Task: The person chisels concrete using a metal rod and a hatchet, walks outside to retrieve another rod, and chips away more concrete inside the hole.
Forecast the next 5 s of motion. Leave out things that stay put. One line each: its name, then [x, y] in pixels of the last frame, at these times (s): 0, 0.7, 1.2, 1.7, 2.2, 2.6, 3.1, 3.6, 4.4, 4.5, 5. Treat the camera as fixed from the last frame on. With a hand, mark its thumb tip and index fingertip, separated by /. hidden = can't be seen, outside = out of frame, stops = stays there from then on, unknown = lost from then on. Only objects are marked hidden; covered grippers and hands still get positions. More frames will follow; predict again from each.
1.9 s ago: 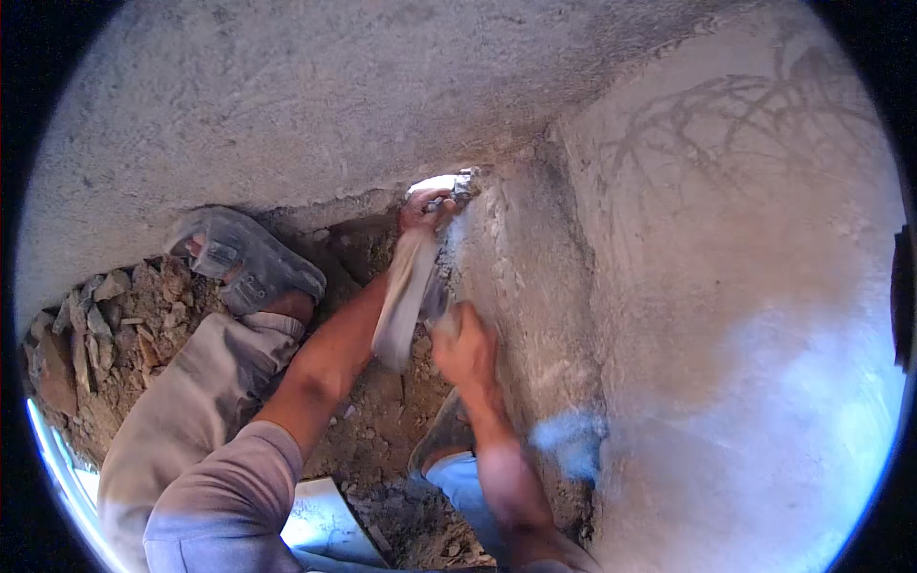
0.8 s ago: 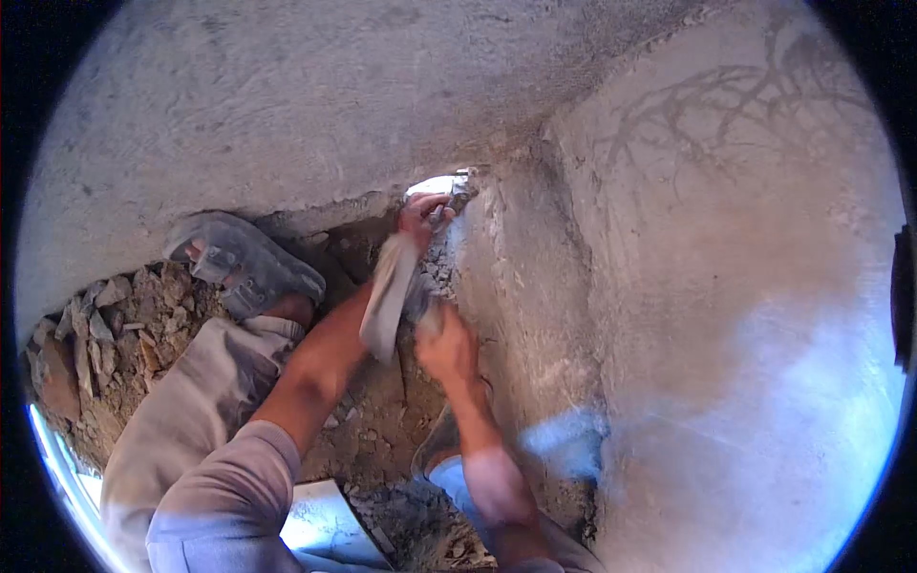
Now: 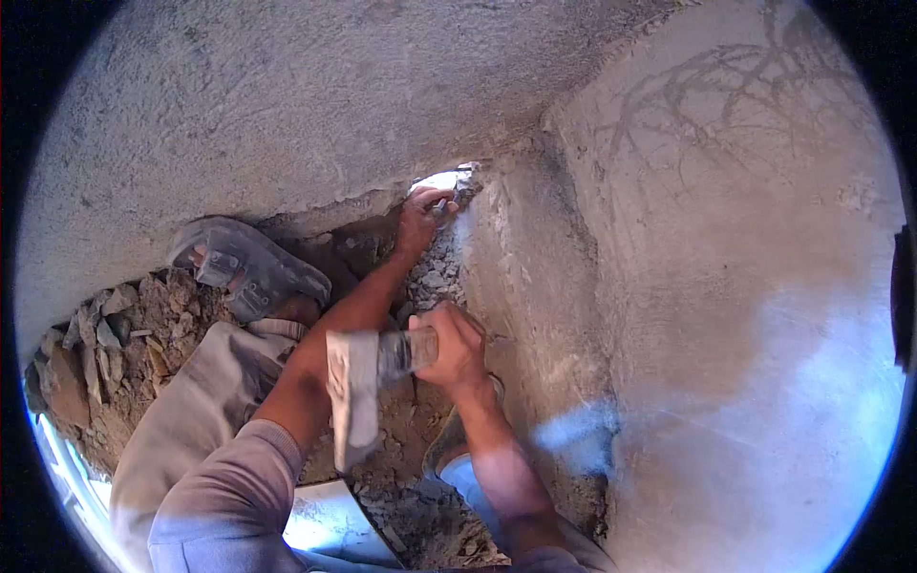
hatchet with wooden handle: [367, 375] [371, 344] [406, 312] [439, 244] [392, 362] [445, 320] [434, 308] [438, 259] [404, 345] [422, 394] [428, 254]
short metal rod: [438, 205] [440, 203] [441, 204] [450, 206] [459, 209] [429, 205] [437, 214] [440, 212] [444, 208] stops
left hand: [455, 208]/[450, 194] [455, 204]/[449, 191] [457, 203]/[450, 191] [451, 205]/[451, 189] [454, 214]/[459, 200] [425, 232]/[434, 211] [441, 213]/[448, 192] [450, 214]/[457, 197] stops
right hand: [418, 323]/[429, 317] [434, 329]/[443, 315] [438, 305]/[448, 298] [455, 300]/[465, 300] [433, 344]/[445, 324] [441, 347]/[462, 323] [438, 340]/[457, 330] [459, 304]/[471, 292] [433, 321]/[443, 306] [438, 318]/[447, 302] [452, 304]/[463, 292]

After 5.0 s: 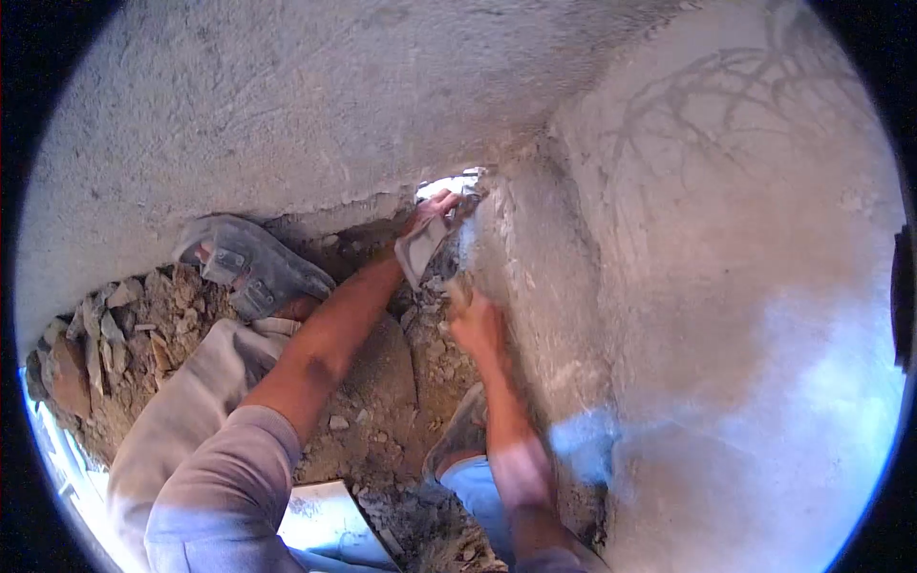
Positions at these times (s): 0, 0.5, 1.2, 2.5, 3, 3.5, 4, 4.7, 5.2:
hatchet with wooden handle: [433, 258] [394, 397] [418, 393] [435, 288] [444, 285] [432, 277] [455, 386] [453, 375] [459, 257]
right hand: [456, 308]/[467, 297] [428, 337]/[429, 315] [439, 339]/[446, 316] [458, 317]/[468, 311] [455, 301]/[463, 290] [449, 321]/[457, 310] [445, 325]/[457, 317] [449, 324]/[454, 306] [458, 309]/[462, 301]

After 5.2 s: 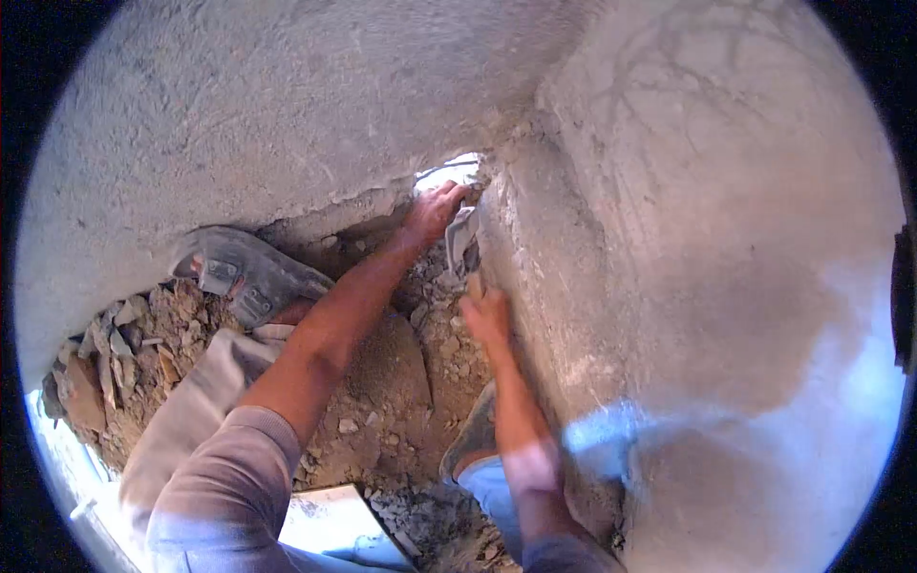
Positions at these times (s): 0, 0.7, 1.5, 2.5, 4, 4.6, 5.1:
hatchet with wooden handle: [464, 249] [453, 258] [474, 350] [480, 342] [486, 265] [459, 402] [463, 287]
short metal rod: [466, 207] [466, 207] [464, 193] [455, 223] [473, 212] [470, 199] [469, 197]
left hand: [458, 203]/[468, 191] [461, 191]/[468, 182] [468, 192]/[461, 192] [458, 243]/[465, 250] [475, 190]/[486, 198] [475, 203]/[479, 214] [481, 202]/[481, 216]
right hand: [467, 304]/[471, 295] [450, 308]/[459, 301] [453, 379]/[461, 378] [448, 379]/[456, 380] [466, 297]/[482, 299] [440, 348]/[457, 323] [458, 332]/[470, 322]

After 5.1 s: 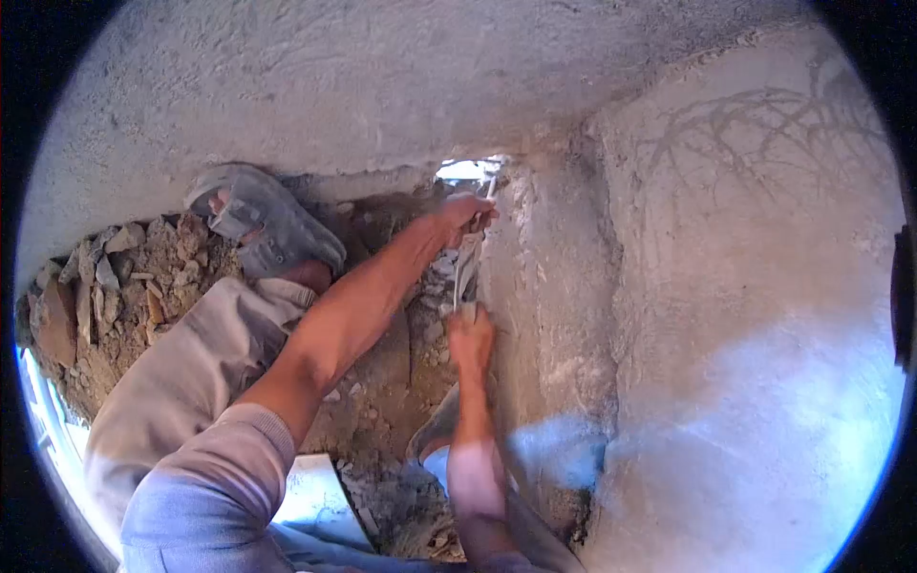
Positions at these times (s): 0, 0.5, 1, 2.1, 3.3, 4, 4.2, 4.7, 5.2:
hatchet with wooden handle: [466, 276] [458, 401] [450, 268] [428, 340] [452, 259] [450, 264] [433, 377] [453, 258] [435, 376]
right hand: [454, 317]/[466, 311] [437, 337]/[450, 314] [458, 310]/[470, 306] [440, 316]/[448, 313] [443, 310]/[453, 299] [447, 300]/[461, 290] [428, 326]/[440, 312] [454, 290]/[460, 287] [438, 320]/[444, 312]

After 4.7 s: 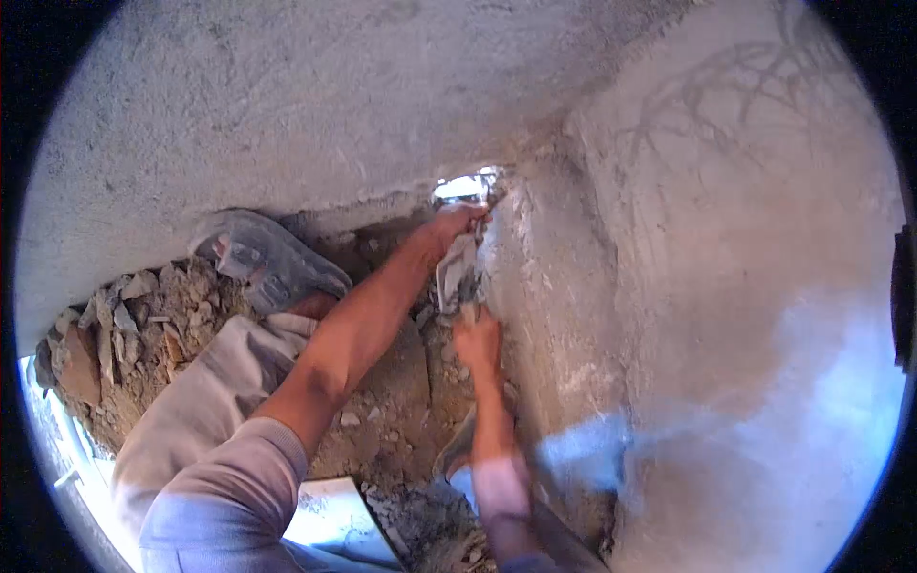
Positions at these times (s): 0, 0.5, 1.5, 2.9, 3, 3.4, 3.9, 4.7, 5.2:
hatchet with wooden handle: [458, 276] [448, 396] [472, 397] [475, 318] [476, 310] [468, 252] [448, 323] [479, 309] [465, 246]
left hand: [490, 203]/[489, 211] [487, 207]/[488, 218] [489, 205]/[491, 215] [472, 204]/[484, 210] [470, 194]/[484, 197] [479, 194]/[487, 197] [467, 194]/[475, 198] [468, 195]/[477, 201] [468, 183]/[478, 186]
right hand: [463, 308]/[468, 304] [446, 340]/[451, 331] [443, 336]/[457, 320] [456, 344]/[473, 335] [456, 336]/[473, 326] [468, 300]/[484, 284] [459, 326]/[469, 305] [457, 327]/[470, 328] [463, 291]/[478, 279]

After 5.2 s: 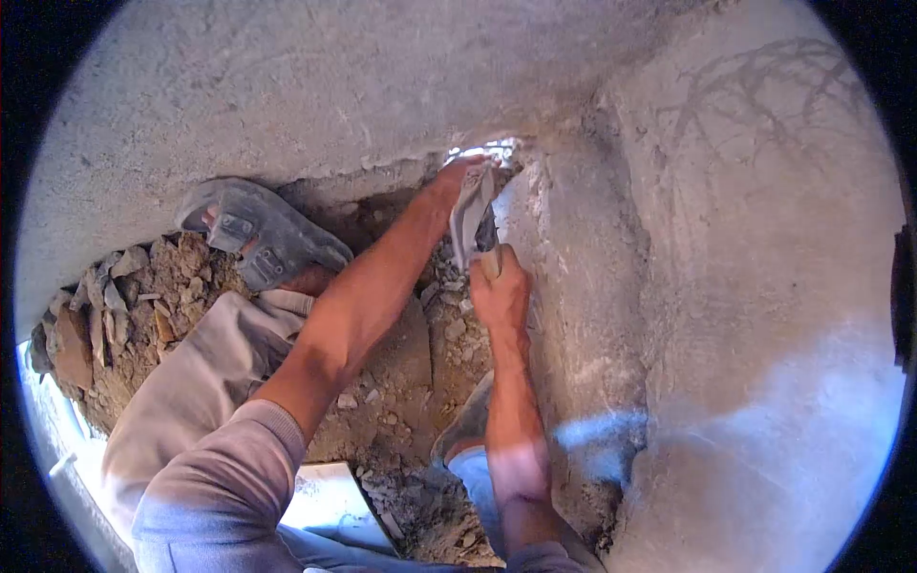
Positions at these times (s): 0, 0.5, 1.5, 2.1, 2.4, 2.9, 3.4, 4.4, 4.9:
hatchet with wooden handle: [477, 222] [474, 297] [504, 293] [512, 321] [505, 282] [515, 285] [477, 281] [493, 316] [480, 233]
left hand: [483, 155]/[493, 159] [488, 155]/[494, 160] [493, 161]/[503, 164] [493, 161]/[502, 166] [492, 164]/[496, 170] [498, 189]/[497, 197] [492, 180]/[496, 184] [491, 170]/[499, 176] [494, 171]/[502, 179]
right hand: [472, 270]/[489, 258] [477, 275]/[491, 257] [487, 268]/[500, 257] [484, 277]/[494, 266] [486, 275]/[493, 271] [479, 305]/[493, 290] [464, 295]/[474, 286] [464, 292]/[473, 277] [474, 263]/[481, 271]

